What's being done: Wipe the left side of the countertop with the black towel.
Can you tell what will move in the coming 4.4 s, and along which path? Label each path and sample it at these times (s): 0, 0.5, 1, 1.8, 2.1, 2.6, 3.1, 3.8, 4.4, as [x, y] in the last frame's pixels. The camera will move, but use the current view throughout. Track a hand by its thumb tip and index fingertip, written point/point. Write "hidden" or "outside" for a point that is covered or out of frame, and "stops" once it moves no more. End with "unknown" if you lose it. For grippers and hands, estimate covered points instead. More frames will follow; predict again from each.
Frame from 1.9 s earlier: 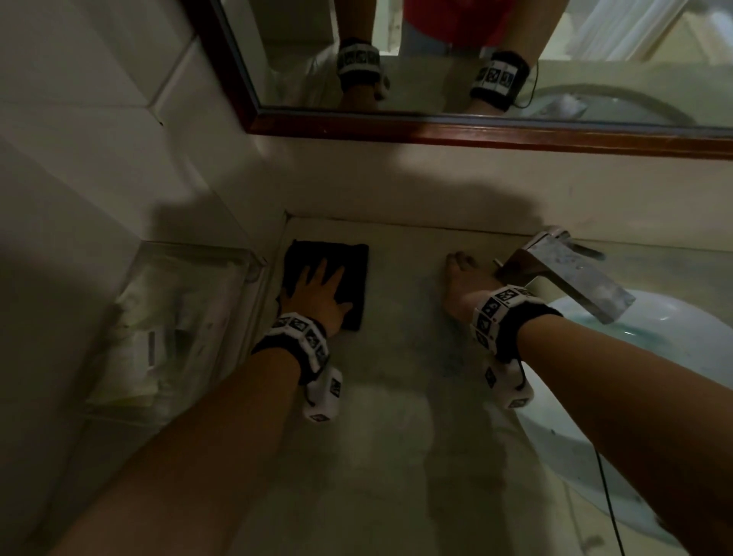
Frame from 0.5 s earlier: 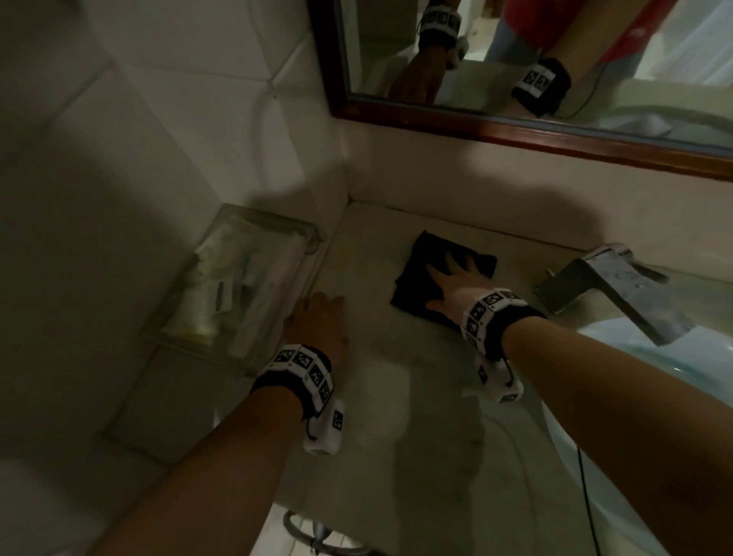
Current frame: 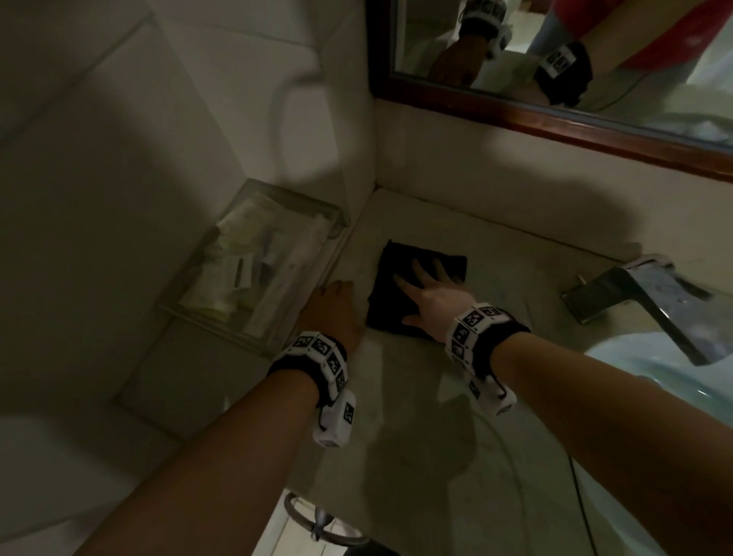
black towel: [416, 289] [390, 263] [428, 262] [523, 336] [521, 334] [488, 280] [436, 328] [543, 398] [521, 401]
left hand: [364, 326]/[348, 282] [367, 328]/[341, 272] [360, 326]/[348, 283] [361, 327]/[347, 285] [355, 322]/[348, 289] [358, 321]/[350, 292] [367, 340]/[369, 315] [422, 401]/[413, 350] [423, 407]/[410, 356]
right hand: [403, 319]/[396, 273] [369, 292]/[357, 259] [407, 286]/[403, 252] [491, 350]/[501, 311] [490, 345]/[499, 307] [457, 293]/[465, 260] [414, 353]/[410, 314] [527, 419]/[521, 380] [526, 426]/[509, 389]

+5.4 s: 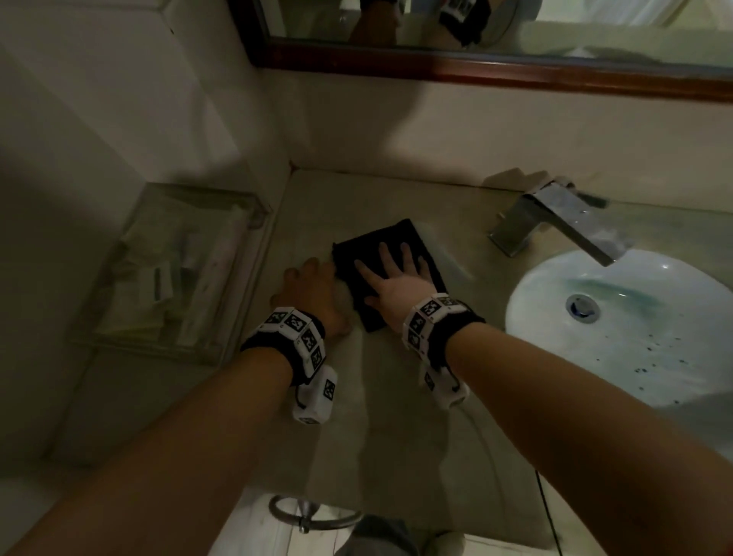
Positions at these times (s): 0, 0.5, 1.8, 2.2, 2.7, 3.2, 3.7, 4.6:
black towel: [388, 272] [404, 249] [475, 303] [441, 253] [406, 324] [440, 385] [503, 385] [425, 380]
left hand: [353, 331]/[333, 271] [352, 332]/[333, 269] [373, 341]/[368, 307] [373, 341]/[369, 305] [356, 356]/[351, 333] [374, 419]/[363, 365] [379, 427]/[362, 370] [357, 380]/[353, 358]
right hand: [367, 297]/[359, 261] [379, 269]/[381, 235] [451, 325]/[450, 283] [416, 274]/[413, 240] [391, 350]/[373, 312] [425, 414]/[400, 380] [517, 397]/[501, 364] [399, 415]/[387, 368]

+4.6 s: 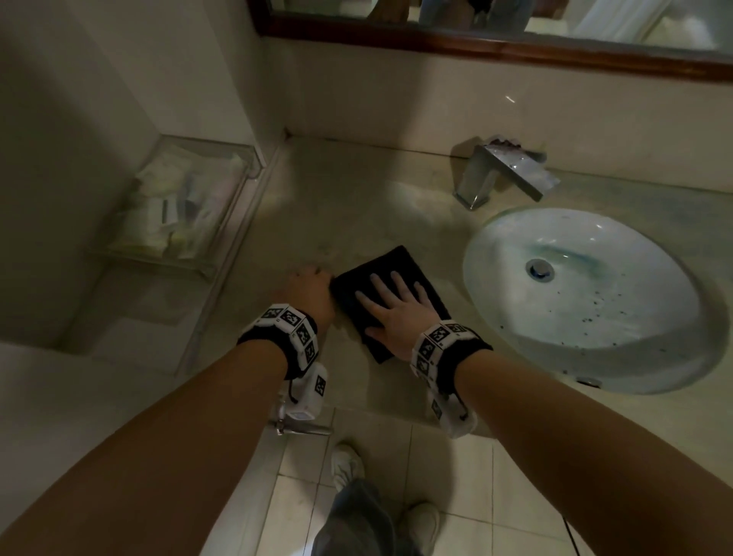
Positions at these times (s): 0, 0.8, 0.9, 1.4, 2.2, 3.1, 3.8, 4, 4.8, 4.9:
black towel: [389, 302] [383, 219] [388, 218] [440, 256] [463, 324] [361, 345] [465, 356] [460, 337] [408, 224] [408, 223]
left hand: [332, 302]/[329, 287] [337, 292]/[328, 250] [338, 292]/[328, 250] [333, 286]/[331, 255] [335, 360]/[336, 332] [301, 372]/[306, 340] [311, 369]/[318, 338] [312, 366]/[317, 333] [333, 314]/[325, 291] [332, 315]/[324, 294]
right hand: [365, 329]/[358, 292] [358, 234]/[360, 209] [362, 233]/[365, 207] [420, 267]/[421, 239] [469, 330]/[461, 307] [333, 374]/[331, 334] [432, 374]/[441, 334] [429, 352]/[436, 314] [393, 251]/[382, 223] [393, 249]/[382, 223]

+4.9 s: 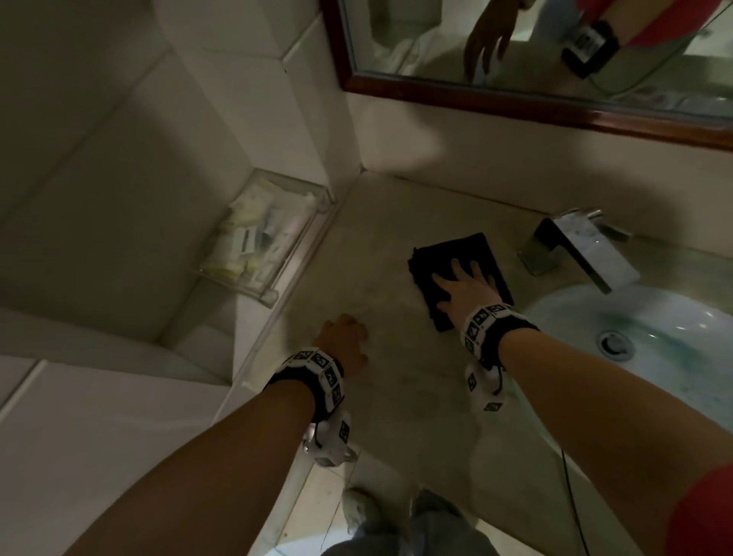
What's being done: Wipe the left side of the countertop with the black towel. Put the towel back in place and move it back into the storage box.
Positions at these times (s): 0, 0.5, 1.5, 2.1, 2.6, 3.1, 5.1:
black towel: [459, 280] [403, 329] [164, 372] [145, 310] [179, 298] [201, 295] [175, 289]
left hand: [366, 360]/[364, 335] [385, 332]/[366, 331] [199, 297]/[194, 268] [170, 294]/[160, 278] [163, 315]/[159, 315] [179, 314]/[168, 310] [266, 284]/[268, 298]
right hand: [439, 304]/[433, 273] [410, 315]/[405, 305] [268, 289]/[233, 224] [217, 255]/[208, 247] [211, 280]/[206, 279] [199, 284]/[210, 282] [315, 216]/[326, 210]

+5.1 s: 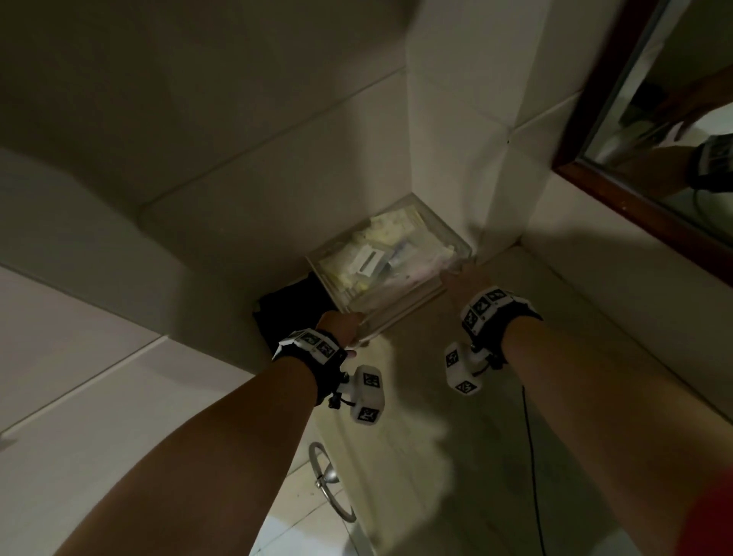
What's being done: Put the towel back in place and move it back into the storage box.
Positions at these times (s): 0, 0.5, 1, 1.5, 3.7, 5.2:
clear plastic storage box of toiletries: [389, 261] [389, 259] [392, 261] [381, 268] [540, 327] [537, 311]
left hand: [364, 317]/[358, 327] [363, 306]/[359, 314] [348, 296]/[353, 310] [340, 302]/[346, 316] [449, 300]/[443, 300] [457, 291]/[447, 274]
right hand: [446, 275]/[458, 271] [438, 268]/[450, 274] [453, 243]/[463, 264] [459, 228]/[457, 259] [581, 399]/[583, 414] [562, 393]/[559, 406]

